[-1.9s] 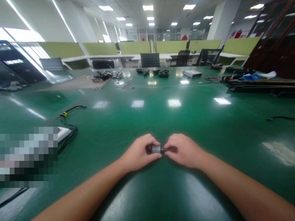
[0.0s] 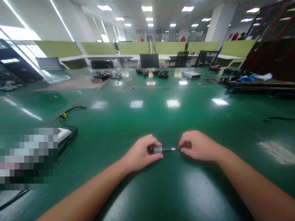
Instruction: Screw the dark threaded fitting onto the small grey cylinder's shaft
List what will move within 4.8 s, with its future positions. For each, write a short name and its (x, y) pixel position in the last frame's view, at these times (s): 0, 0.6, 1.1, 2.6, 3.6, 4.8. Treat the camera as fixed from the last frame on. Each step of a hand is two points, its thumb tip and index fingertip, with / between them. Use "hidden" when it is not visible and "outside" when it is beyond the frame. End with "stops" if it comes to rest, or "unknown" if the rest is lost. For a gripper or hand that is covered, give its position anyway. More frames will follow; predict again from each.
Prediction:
dark threaded fitting: (183, 147) (168, 149) (168, 151) (171, 150) (175, 150) (169, 150)
right hand: (183, 150)/(181, 150) (167, 154)/(166, 152) (167, 154)/(165, 152) (169, 154)/(168, 152) (174, 153)/(173, 152) (166, 154)/(166, 153)

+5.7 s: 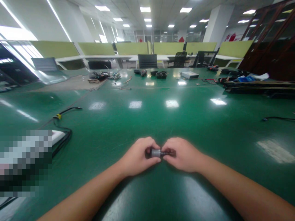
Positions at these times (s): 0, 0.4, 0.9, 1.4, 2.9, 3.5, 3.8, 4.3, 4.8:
dark threaded fitting: (166, 153) (169, 153) (171, 152) (174, 151) (170, 150) (166, 151) (166, 152) (168, 152) (171, 151)
right hand: (166, 158)/(164, 156) (168, 157)/(166, 156) (169, 157)/(169, 155) (172, 156)/(171, 154) (167, 155)/(167, 154) (165, 156)/(162, 154) (164, 156)/(162, 154) (166, 156)/(164, 154) (170, 156)/(169, 154)

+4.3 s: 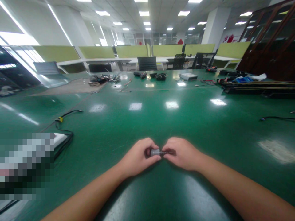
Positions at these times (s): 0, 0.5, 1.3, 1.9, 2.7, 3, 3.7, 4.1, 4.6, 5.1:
dark threaded fitting: (167, 152) (171, 152) (174, 151) (178, 149) (166, 152) (165, 153) (166, 153) (167, 153) (168, 154) (172, 153)
right hand: (166, 156)/(163, 155) (169, 156)/(168, 155) (171, 154)/(171, 153) (177, 152)/(175, 151) (163, 156)/(162, 155) (164, 157)/(162, 156) (164, 157)/(163, 157) (165, 157)/(163, 156) (165, 159)/(165, 157) (169, 157)/(169, 157)

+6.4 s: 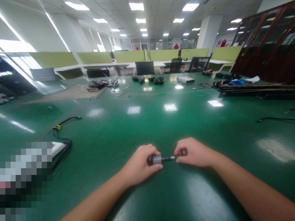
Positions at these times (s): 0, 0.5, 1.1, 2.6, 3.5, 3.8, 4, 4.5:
dark threaded fitting: (179, 155) (167, 158) (167, 158) (170, 158) (173, 156) (176, 152) (180, 148) (175, 150)
left hand: (161, 167)/(159, 160) (161, 167)/(159, 160) (162, 166)/(159, 159) (162, 166)/(159, 160) (160, 164)/(159, 158) (159, 161)/(158, 155) stops
right hand: (179, 161)/(177, 159) (165, 164)/(163, 162) (166, 162)/(165, 161) (169, 162)/(168, 161) (172, 159)/(171, 158) (176, 155)/(174, 154) (180, 152)/(178, 151) (172, 155)/(171, 154)

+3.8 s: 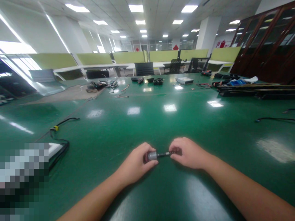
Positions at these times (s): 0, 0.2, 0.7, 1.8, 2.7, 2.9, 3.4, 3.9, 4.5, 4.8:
dark threaded fitting: (174, 152) (177, 148) (173, 150) (165, 155) (167, 156) (168, 157) (168, 157) (169, 156) stops
right hand: (173, 155)/(172, 154) (178, 152)/(176, 151) (170, 155)/(169, 154) (163, 161)/(161, 158) (166, 160)/(162, 159) (166, 161)/(162, 160) (165, 162)/(163, 159) (168, 160)/(167, 158) stops

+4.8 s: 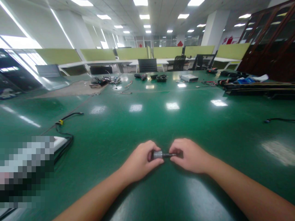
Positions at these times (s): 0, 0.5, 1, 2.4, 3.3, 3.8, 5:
dark threaded fitting: (175, 155) (178, 154) (181, 152) (169, 155) (171, 154) (172, 155) (174, 154)
right hand: (172, 158)/(172, 157) (176, 158)/(175, 156) (182, 156)/(180, 155) (167, 158)/(164, 157) (169, 158)/(168, 158) (169, 160)/(169, 157) (172, 158)/(171, 157)

